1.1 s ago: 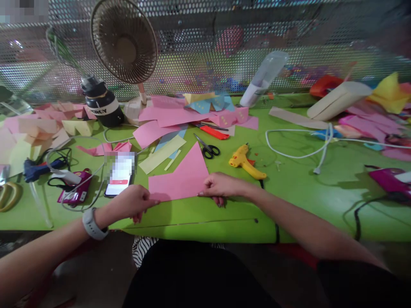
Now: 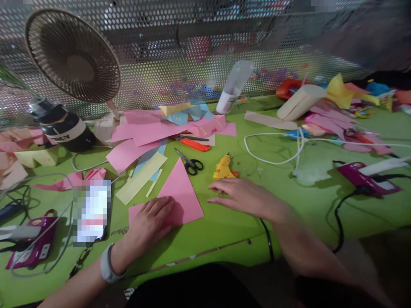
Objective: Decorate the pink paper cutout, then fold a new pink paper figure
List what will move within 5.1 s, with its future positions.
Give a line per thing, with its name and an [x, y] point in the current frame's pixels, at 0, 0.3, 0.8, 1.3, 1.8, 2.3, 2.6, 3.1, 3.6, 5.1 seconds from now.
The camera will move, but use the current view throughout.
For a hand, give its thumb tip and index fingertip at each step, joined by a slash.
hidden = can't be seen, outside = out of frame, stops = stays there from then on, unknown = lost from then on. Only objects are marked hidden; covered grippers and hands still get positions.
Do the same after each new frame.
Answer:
pink paper folded into a triangle: [179, 195] [179, 193] [180, 192] [178, 193] [176, 193] [176, 188] [178, 189] [177, 186] stops
red utility knife: [194, 145] [194, 145] [194, 145] [194, 145] [186, 142] [204, 150] [211, 184] [217, 194] [217, 187] [220, 205]
left hand: [175, 225]/[176, 203] [168, 220]/[177, 207] [172, 223]/[180, 207] [175, 224]/[182, 211] [184, 244]/[185, 207] [175, 222]/[182, 203] [172, 217]/[184, 203] [181, 226]/[185, 200] [182, 232]/[186, 202] [181, 231]/[186, 202]
right hand: [210, 199]/[210, 193] [217, 183]/[215, 178] [231, 161]/[230, 161] [228, 157]/[227, 154] [193, 151]/[186, 139] [208, 157]/[203, 150] [216, 190]/[215, 189] [220, 197]/[222, 191] [217, 191]/[226, 194] [223, 217]/[220, 204]

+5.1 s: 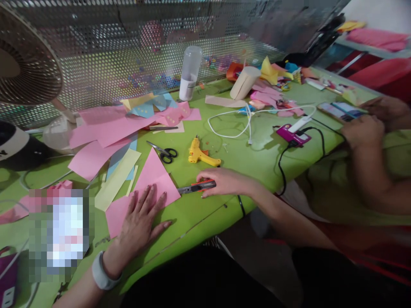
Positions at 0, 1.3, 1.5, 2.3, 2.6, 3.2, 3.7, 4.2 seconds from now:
red utility knife: [198, 187] [197, 192] [198, 193] [188, 196] [188, 197] [186, 204] [183, 204] [188, 197]
right hand: [202, 197]/[198, 186] [203, 194]/[196, 186] [202, 196]/[196, 187] [196, 200]/[190, 190] [194, 202]/[189, 192] [192, 207]/[189, 199] [191, 209]/[188, 200] [192, 203]/[189, 193]

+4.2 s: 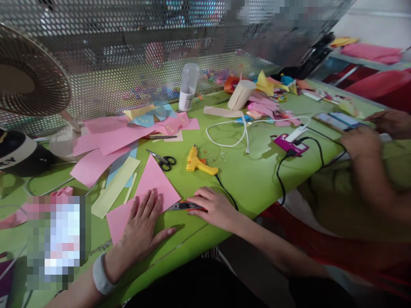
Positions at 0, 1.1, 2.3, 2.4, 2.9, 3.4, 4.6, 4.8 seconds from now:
pink paper folded into a triangle: [153, 183] [153, 188] [152, 188] [151, 189] [151, 187] [151, 188] [152, 195] [151, 190]
left hand: [172, 230]/[164, 196] [161, 246]/[154, 208] [162, 243]/[154, 206] [161, 244]/[155, 207] [161, 244]/[154, 208] [161, 246]/[154, 209] [162, 251]/[154, 211] [161, 247]/[153, 209]
right hand: [189, 212]/[187, 202] [183, 210]/[184, 201] [181, 152]/[190, 153] [181, 152]/[190, 154] [177, 170]/[182, 167] [195, 213]/[196, 207] [188, 216]/[186, 207] [193, 196]/[191, 191]

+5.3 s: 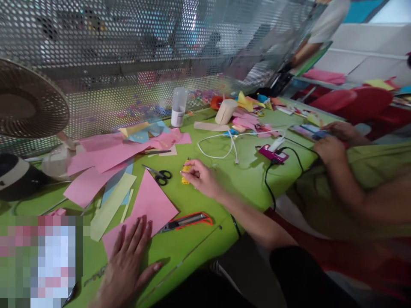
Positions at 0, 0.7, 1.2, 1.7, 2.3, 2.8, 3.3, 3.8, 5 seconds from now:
pink paper folded into a triangle: [150, 204] [150, 205] [150, 204] [151, 204] [150, 207] [150, 206] [150, 206] [156, 208] [156, 211]
red utility knife: [189, 221] [189, 221] [184, 222] [182, 221] [181, 223] [182, 221] [183, 222] [185, 224] [179, 233]
left hand: [162, 264]/[152, 224] [163, 266]/[153, 224] [163, 265]/[153, 225] [162, 266]/[154, 226] [163, 269]/[152, 226] [162, 272]/[150, 228] [160, 276]/[147, 232] [163, 277]/[149, 231] [124, 255]/[138, 237]
right hand: [182, 174]/[184, 170] [176, 188]/[175, 182] [191, 231]/[190, 217] [187, 224]/[187, 217] [189, 222]/[184, 216] [191, 220]/[185, 214] [191, 221]/[185, 215] [192, 225]/[185, 217] [189, 233]/[183, 224]

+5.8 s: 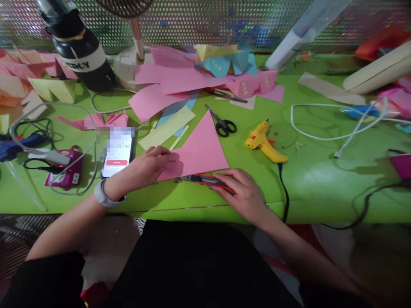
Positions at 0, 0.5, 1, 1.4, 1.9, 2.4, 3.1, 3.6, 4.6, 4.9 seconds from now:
pink paper folded into a triangle: [204, 150] [202, 151] [197, 147] [198, 140] [194, 153] [193, 155] [193, 151] [190, 152] [200, 151] [198, 152]
pink rectangular paper strip: hidden hidden [164, 162] [163, 158] [175, 111] [166, 113] [155, 115] stops
red utility knife: [208, 181] [197, 185] [257, 125] [248, 98] stops
left hand: [166, 165]/[180, 159] [166, 163]/[180, 159] [172, 170]/[173, 146] [167, 163]/[176, 145] [158, 131]/[153, 115] [152, 127]/[139, 108] [193, 141]/[181, 123] [192, 147]/[187, 151] [194, 166]/[196, 165] unknown
right hand: [215, 187]/[212, 177] [204, 189]/[199, 180] [259, 132]/[257, 122] [249, 103]/[248, 89] [214, 154]/[207, 134] [208, 167]/[200, 158] [209, 162]/[202, 155] [211, 169]/[200, 161] [221, 152]/[216, 157] [219, 156]/[216, 161]

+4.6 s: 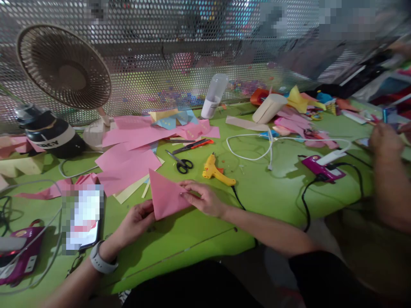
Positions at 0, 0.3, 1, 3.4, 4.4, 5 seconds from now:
pink paper folded into a triangle: [167, 197] [165, 198] [165, 201] [169, 204] [164, 199] [158, 201]
yellow glue stick with white tip: hidden hidden hidden [194, 111] [214, 116] [221, 123]
right hand: [181, 196]/[182, 199] [180, 200]/[182, 203] [178, 203]/[184, 205] [186, 119]/[185, 113] [209, 123]/[213, 121] [189, 118]/[193, 118]

